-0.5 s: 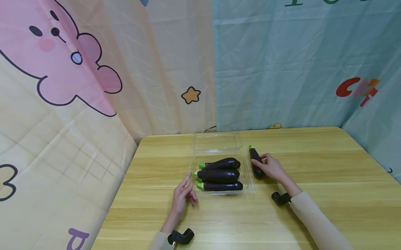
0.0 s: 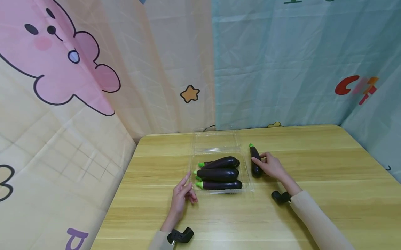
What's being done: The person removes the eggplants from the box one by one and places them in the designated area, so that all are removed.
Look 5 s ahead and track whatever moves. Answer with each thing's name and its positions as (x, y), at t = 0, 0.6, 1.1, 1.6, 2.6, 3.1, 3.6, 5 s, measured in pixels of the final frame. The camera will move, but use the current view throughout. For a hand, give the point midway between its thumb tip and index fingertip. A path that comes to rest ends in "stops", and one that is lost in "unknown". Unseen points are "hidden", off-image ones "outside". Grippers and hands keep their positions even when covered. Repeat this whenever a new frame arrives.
dark purple eggplant: (217, 174) (217, 174) (217, 174) (217, 174) (217, 174) (217, 175) (216, 171) (226, 149)
right hand: (256, 158) (256, 151) (230, 152) (215, 169) (217, 175) (218, 177) (217, 175) (228, 154)

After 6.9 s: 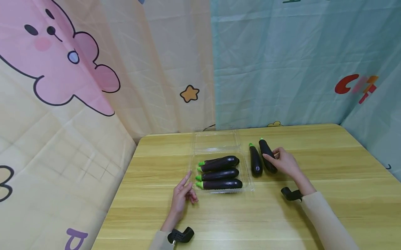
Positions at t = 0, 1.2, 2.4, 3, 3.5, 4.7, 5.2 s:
right hand: (268, 154) (266, 158) (267, 148) (259, 146) (248, 147) (215, 164) (214, 166)

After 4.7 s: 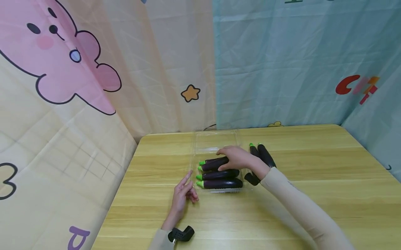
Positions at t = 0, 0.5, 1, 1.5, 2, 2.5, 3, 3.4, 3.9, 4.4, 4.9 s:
dark purple eggplant: (219, 162) (219, 163) (219, 163) (219, 163) (218, 162) (214, 156) (218, 144) (227, 139) (238, 137) (254, 136) (269, 136)
right hand: (216, 163) (214, 165) (214, 167) (216, 167) (215, 164) (213, 159) (219, 148) (226, 144) (237, 140) (252, 137) (269, 137)

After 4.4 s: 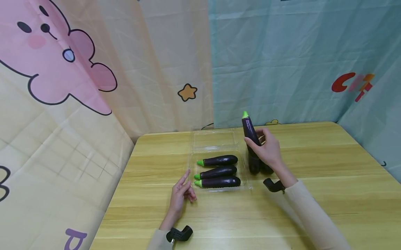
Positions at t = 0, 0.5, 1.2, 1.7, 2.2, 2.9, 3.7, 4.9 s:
dark purple eggplant: (251, 135) (267, 134) (276, 142) (276, 147) (277, 153) (276, 156) stops
right hand: (249, 136) (266, 136) (275, 141) (277, 145) (275, 150) (274, 152) (273, 155) (237, 155)

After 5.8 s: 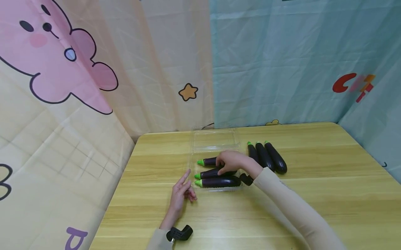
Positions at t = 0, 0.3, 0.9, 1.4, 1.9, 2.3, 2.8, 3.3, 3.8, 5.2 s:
dark purple eggplant: (217, 172) (217, 173) (216, 173) (215, 171) (216, 168) (215, 165) (214, 161) (216, 154) (223, 148) (270, 138)
right hand: (217, 172) (217, 174) (216, 174) (217, 172) (216, 169) (216, 167) (215, 163) (217, 158) (223, 152) (270, 139)

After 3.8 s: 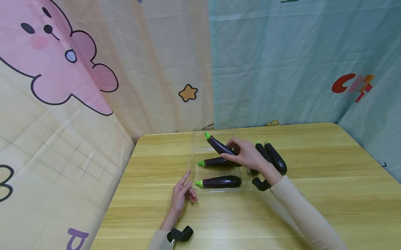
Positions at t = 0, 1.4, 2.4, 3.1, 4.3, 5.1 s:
dark purple eggplant: (222, 149) (270, 138) (287, 149) (286, 155) stops
right hand: (223, 153) (269, 139) (289, 147) (286, 153) stops

